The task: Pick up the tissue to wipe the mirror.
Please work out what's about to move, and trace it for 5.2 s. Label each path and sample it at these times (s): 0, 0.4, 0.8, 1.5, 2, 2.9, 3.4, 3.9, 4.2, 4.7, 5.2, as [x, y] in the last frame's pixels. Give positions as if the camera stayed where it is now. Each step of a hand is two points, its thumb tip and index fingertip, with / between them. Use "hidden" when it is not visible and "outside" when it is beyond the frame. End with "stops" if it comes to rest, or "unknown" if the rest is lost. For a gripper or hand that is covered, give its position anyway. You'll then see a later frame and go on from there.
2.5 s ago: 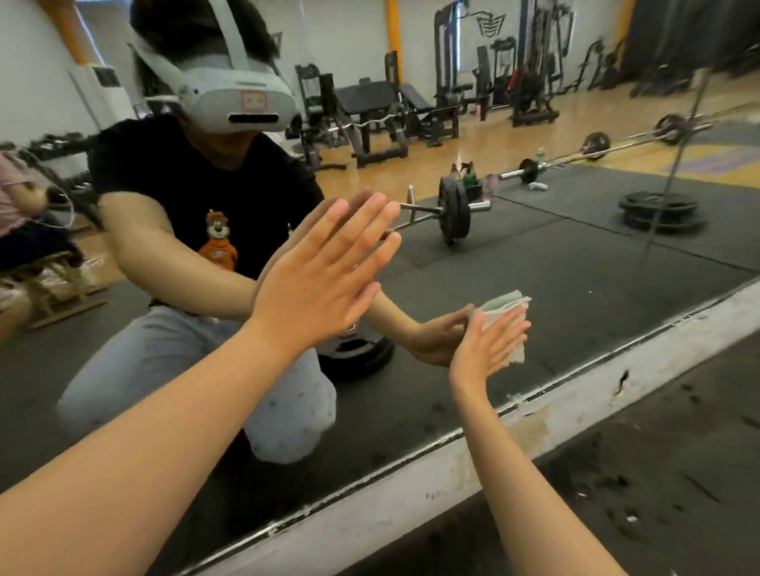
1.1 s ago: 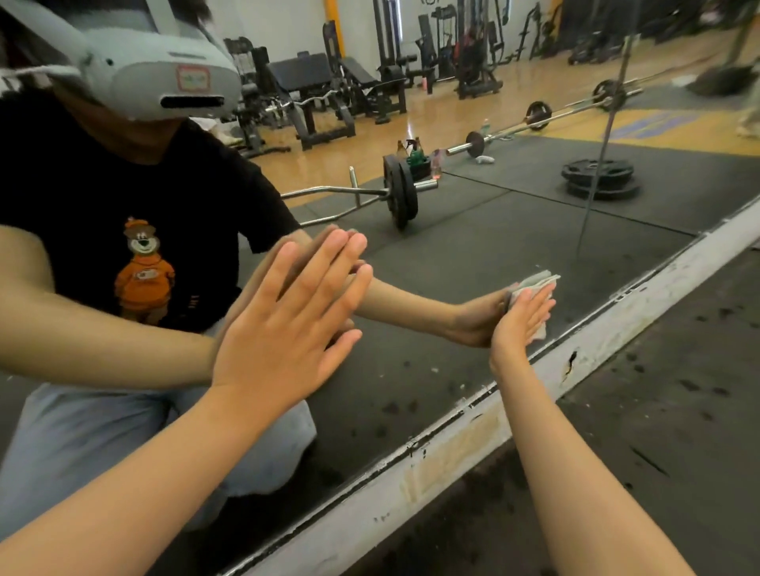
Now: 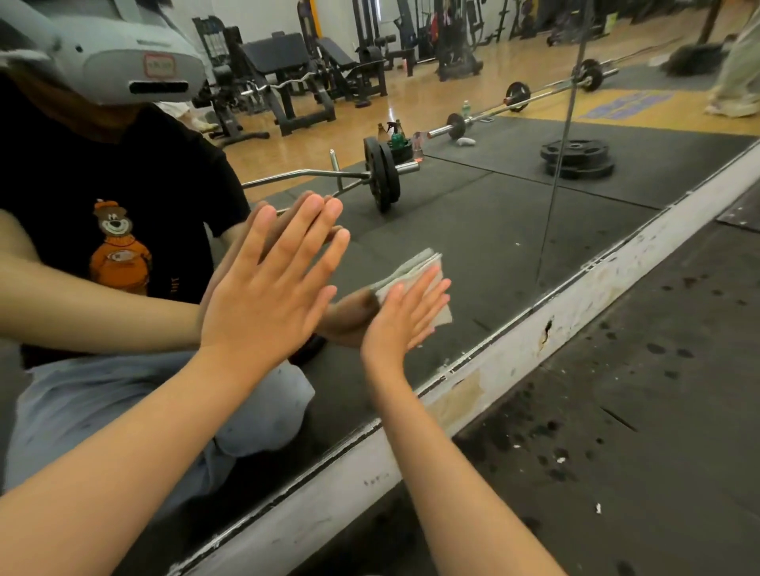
folded white tissue: [416, 291] [539, 225] [409, 253] [562, 118] [372, 128] [495, 30] outside outside outside outside outside
left hand: [331, 275]/[340, 209] [333, 276]/[343, 211] [328, 271]/[339, 207] [295, 99]/outside [282, 61]/outside [287, 81]/outside outside outside outside unknown
right hand: [405, 279]/[439, 268] [541, 210]/[560, 208] [388, 252]/[426, 224] [555, 108]/[581, 89] [317, 143]/[339, 66] [475, 18]/outside outside outside outside unknown

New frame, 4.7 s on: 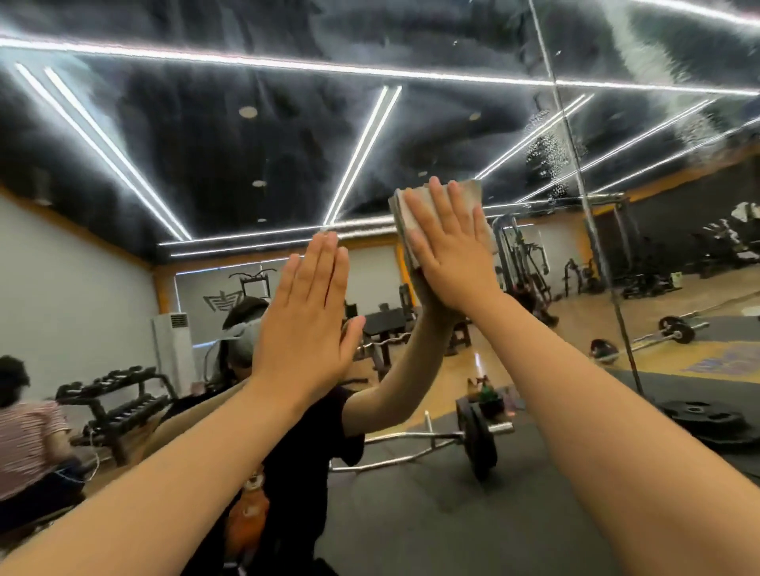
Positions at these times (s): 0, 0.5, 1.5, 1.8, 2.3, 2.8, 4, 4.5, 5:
folded white tissue: [442, 221] [588, 272] [345, 221] [331, 207] [244, 153] [488, 192] [588, 245] [350, 235] [415, 187]
left hand: [358, 310]/[332, 242] [364, 311]/[336, 244] [324, 291]/[280, 236] [270, 281]/[227, 215] [199, 260]/[150, 198] [210, 261]/[155, 197] [316, 288]/[275, 222] stops
right hand: [413, 233]/[413, 190] [563, 266]/[578, 239] [310, 262]/[298, 216] [299, 238]/[280, 193] [202, 182]/[190, 132] [458, 189]/[473, 157] [563, 240]/[583, 225] [329, 271]/[315, 223] [378, 193]/[389, 150]

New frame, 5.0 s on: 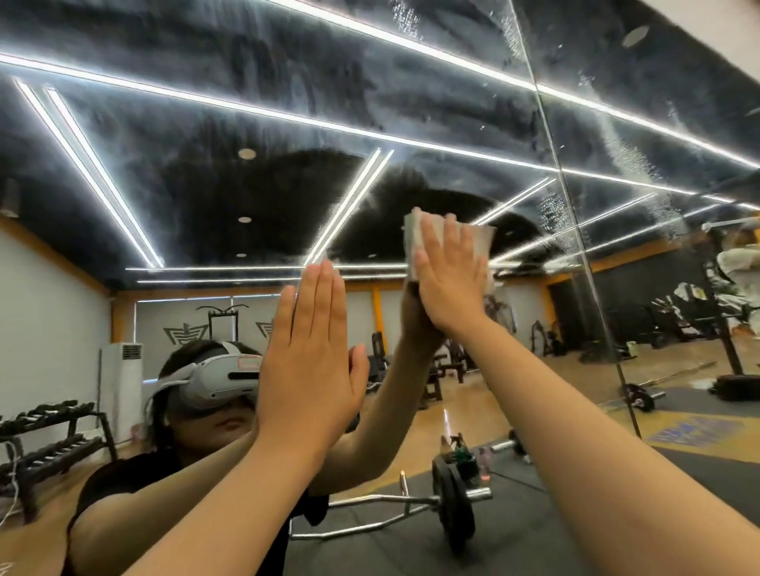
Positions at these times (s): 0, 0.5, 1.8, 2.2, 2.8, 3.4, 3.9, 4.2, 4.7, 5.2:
folded white tissue: [451, 249] [392, 232] [380, 144] [449, 151] [552, 196] [463, 164] [503, 161] [524, 160] [553, 158] [391, 145]
left hand: [360, 340]/[330, 270] [353, 343]/[326, 278] [338, 107]/[318, 62] [338, 116]/[317, 62] [374, 148]/[359, 94] [372, 148]/[353, 104] [376, 153]/[355, 104] [378, 150]/[356, 103] [353, 120]/[339, 75] [350, 103]/[340, 72]
right hand: [417, 251]/[429, 213] [362, 249]/[360, 204] [353, 161]/[367, 131] [433, 166]/[436, 140] [537, 187]/[554, 194] [451, 176]/[452, 152] unknown

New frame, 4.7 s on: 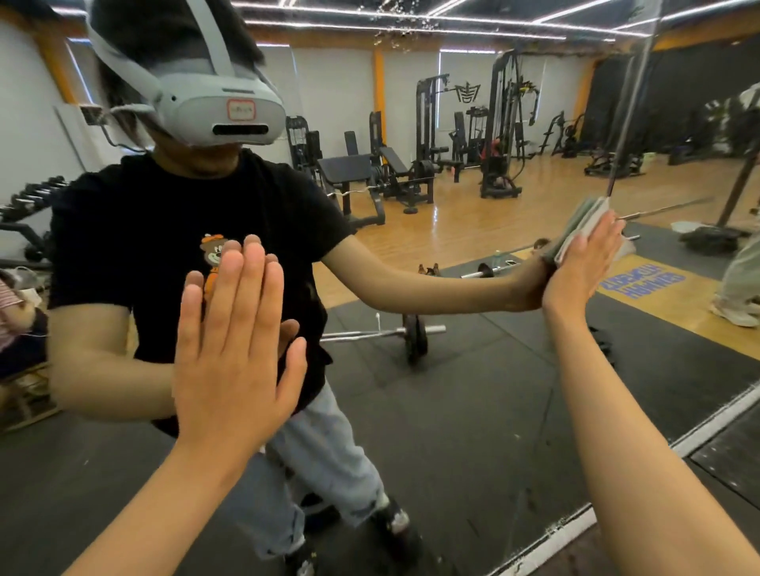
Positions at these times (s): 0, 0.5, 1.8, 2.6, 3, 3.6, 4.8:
folded white tissue: [594, 235] [348, 341] [427, 92] outside outside [638, 18] [551, 123]
left hand: [292, 323]/[261, 251] [283, 319]/[263, 245] [194, 221]/[150, 104] [94, 136]/[38, 43] [107, 56]/outside [392, 93]/outside [387, 92]/outside
right hand: [584, 231]/[614, 216] [308, 375]/[302, 324] [389, 80]/[439, 18] outside [263, 38]/outside [617, 12]/outside [510, 159]/[527, 86]

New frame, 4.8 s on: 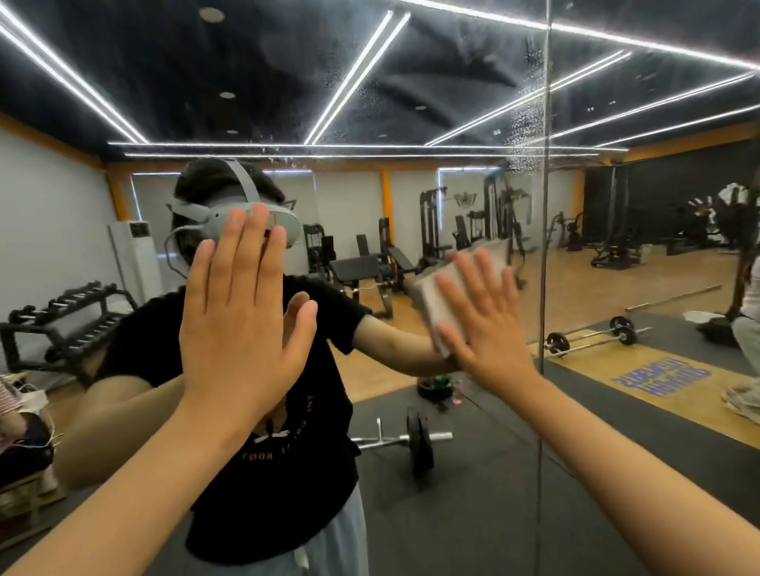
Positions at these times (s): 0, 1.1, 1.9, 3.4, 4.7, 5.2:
folded white tissue: [465, 291] [523, 58] [477, 70] outside outside outside
left hand: [306, 292]/[266, 210] [234, 170]/[205, 82] [103, 106]/outside outside outside outside
right hand: [437, 317]/[440, 265] [490, 64]/[517, 12] [438, 72]/[470, 23] outside outside outside

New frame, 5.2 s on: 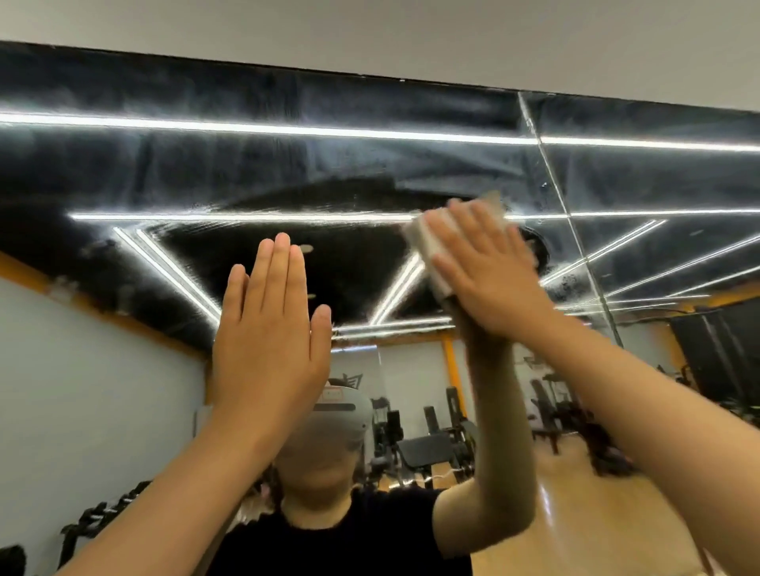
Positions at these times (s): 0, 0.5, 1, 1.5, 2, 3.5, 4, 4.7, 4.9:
folded white tissue: [460, 241] [581, 343] [597, 355] [520, 153] [453, 219] [350, 103] [132, 223] [157, 148] [155, 154]
left hand: [319, 303]/[292, 245] [324, 305]/[290, 247] [328, 306]/[289, 245] [298, 243]/[268, 198] [280, 221]/[237, 172] [62, 205]/[46, 131] [20, 192]/[16, 119] outside [43, 153]/[23, 78]
right hand: [440, 254]/[435, 208] [551, 360]/[553, 303] [552, 364]/[552, 310] [491, 149]/[495, 121] [423, 241]/[408, 193] [305, 95]/[315, 63] [97, 260]/[81, 195] [108, 161]/[99, 112] [108, 178]/[88, 132]

